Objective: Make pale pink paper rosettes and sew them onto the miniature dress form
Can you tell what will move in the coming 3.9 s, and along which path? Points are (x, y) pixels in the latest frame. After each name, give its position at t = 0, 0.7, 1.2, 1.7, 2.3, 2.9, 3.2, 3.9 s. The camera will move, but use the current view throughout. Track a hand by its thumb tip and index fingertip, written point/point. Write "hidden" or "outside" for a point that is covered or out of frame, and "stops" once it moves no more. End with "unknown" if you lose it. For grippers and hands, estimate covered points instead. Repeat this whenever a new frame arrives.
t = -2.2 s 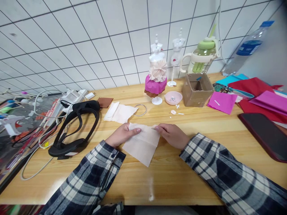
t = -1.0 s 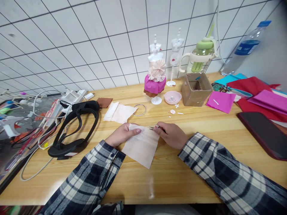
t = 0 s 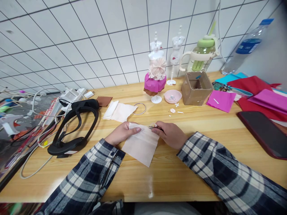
pale pink paper sheet: (142, 143) (142, 142) (143, 144) (143, 145) (142, 139) (144, 143) (145, 144) (148, 139)
black thread snips: (155, 127) (158, 122) (158, 122) (163, 122) (184, 106) (176, 110) (174, 113) (213, 79)
left hand: (142, 130)/(144, 131) (141, 127)/(144, 129) (143, 126)/(143, 129) (138, 125)/(141, 127) (136, 120)/(142, 122) (139, 122)/(146, 124) (139, 122)/(145, 126) (140, 118)/(146, 118)
right hand: (152, 129)/(157, 132) (156, 122)/(159, 127) (155, 125)/(153, 120) (158, 125)/(157, 121) (181, 106)/(179, 105) (176, 112)/(173, 107) (174, 113)/(172, 113) (205, 77)/(207, 75)

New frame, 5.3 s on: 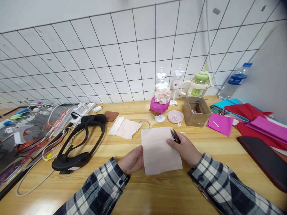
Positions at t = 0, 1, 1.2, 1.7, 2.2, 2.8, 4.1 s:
pale pink paper sheet: (161, 150) (145, 133) (148, 133) (150, 135) stops
black thread snips: (176, 137) (165, 156) (164, 156) (164, 156) (162, 153) (161, 151) (160, 149)
left hand: (142, 144)/(160, 142) (148, 143)/(146, 128) (150, 145)/(148, 130) (151, 148)/(152, 135) (152, 147)/(151, 135) (152, 148)/(151, 135) (155, 150)/(154, 137)
right hand: (166, 139)/(165, 135) (160, 145)/(160, 154) (161, 145)/(159, 156) (161, 145)/(159, 156) stops

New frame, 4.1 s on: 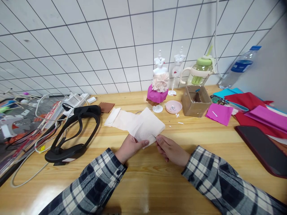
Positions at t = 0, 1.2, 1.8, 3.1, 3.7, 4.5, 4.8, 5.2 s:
pale pink paper sheet: (147, 126) (148, 128) (148, 129) (148, 129) (149, 130) (149, 132) stops
left hand: (151, 141)/(150, 128) (153, 144)/(152, 132) (153, 146)/(152, 135) (146, 134)/(146, 123) (149, 136)/(146, 123) (150, 138)/(146, 122) (150, 138)/(146, 121) (152, 140)/(145, 119)
right hand: (156, 136)/(158, 146) (156, 137)/(158, 148) (155, 137)/(157, 148) (155, 137)/(152, 144) (155, 137)/(155, 147) stops

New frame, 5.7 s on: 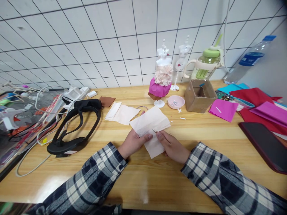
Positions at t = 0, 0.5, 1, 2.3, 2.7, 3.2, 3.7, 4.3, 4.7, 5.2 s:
left hand: (153, 134)/(146, 114) (151, 130)/(149, 117) (150, 130)/(146, 115) (154, 136)/(147, 115) (154, 134)/(144, 113) (149, 129)/(146, 114) (152, 131)/(146, 114) (153, 134)/(149, 116) (152, 131)/(148, 116) (152, 130)/(145, 115)

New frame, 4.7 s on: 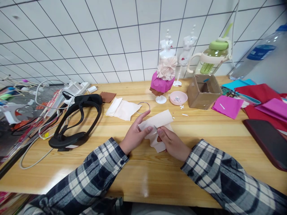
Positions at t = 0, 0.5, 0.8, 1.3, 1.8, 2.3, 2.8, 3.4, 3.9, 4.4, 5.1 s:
pale pink paper sheet: (157, 125) (157, 122) (157, 122) (160, 124) (159, 124) (159, 124) (161, 124) (163, 123) stops
left hand: (153, 127)/(149, 111) (153, 126)/(147, 110) (154, 126)/(147, 111) (154, 128)/(149, 113) (153, 126)/(148, 113) (153, 125)/(146, 111) (153, 126)/(146, 111) (152, 125)/(150, 126) (153, 126)/(151, 127) stops

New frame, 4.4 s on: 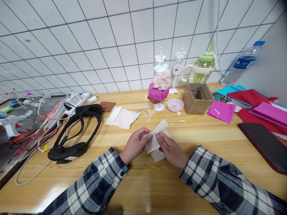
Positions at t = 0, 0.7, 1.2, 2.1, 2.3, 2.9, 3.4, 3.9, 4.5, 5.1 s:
pale pink paper sheet: (160, 131) (160, 133) (160, 132) (160, 143) (159, 146) (164, 133) stops
black thread snips: (156, 135) (156, 135) (156, 135) (156, 135) (157, 133) (167, 134) (164, 134) (173, 125) (186, 126) (186, 126)
thin tape roll: (142, 115) (142, 115) (142, 115) (142, 115) (142, 115) (142, 115) (143, 119) (143, 122) (155, 131) (152, 132)
small pale pink paper piece: hidden hidden hidden (152, 143) (152, 142) (121, 118) stops
left hand: (154, 135)/(151, 136) (153, 135)/(151, 136) (153, 135)/(151, 136) (154, 136)/(151, 138) (153, 136)/(151, 136) (117, 116)/(108, 108) (140, 124)/(141, 125) (142, 131)/(142, 130) (157, 143)/(159, 141) (156, 143)/(159, 140)
right hand: (156, 136)/(157, 144) (156, 135)/(157, 144) (156, 136)/(156, 144) (157, 135)/(158, 144) (158, 134)/(159, 143) (167, 137)/(167, 137) (166, 137)/(161, 131) (173, 127)/(172, 122) (160, 137)/(160, 131) (161, 135)/(160, 128)

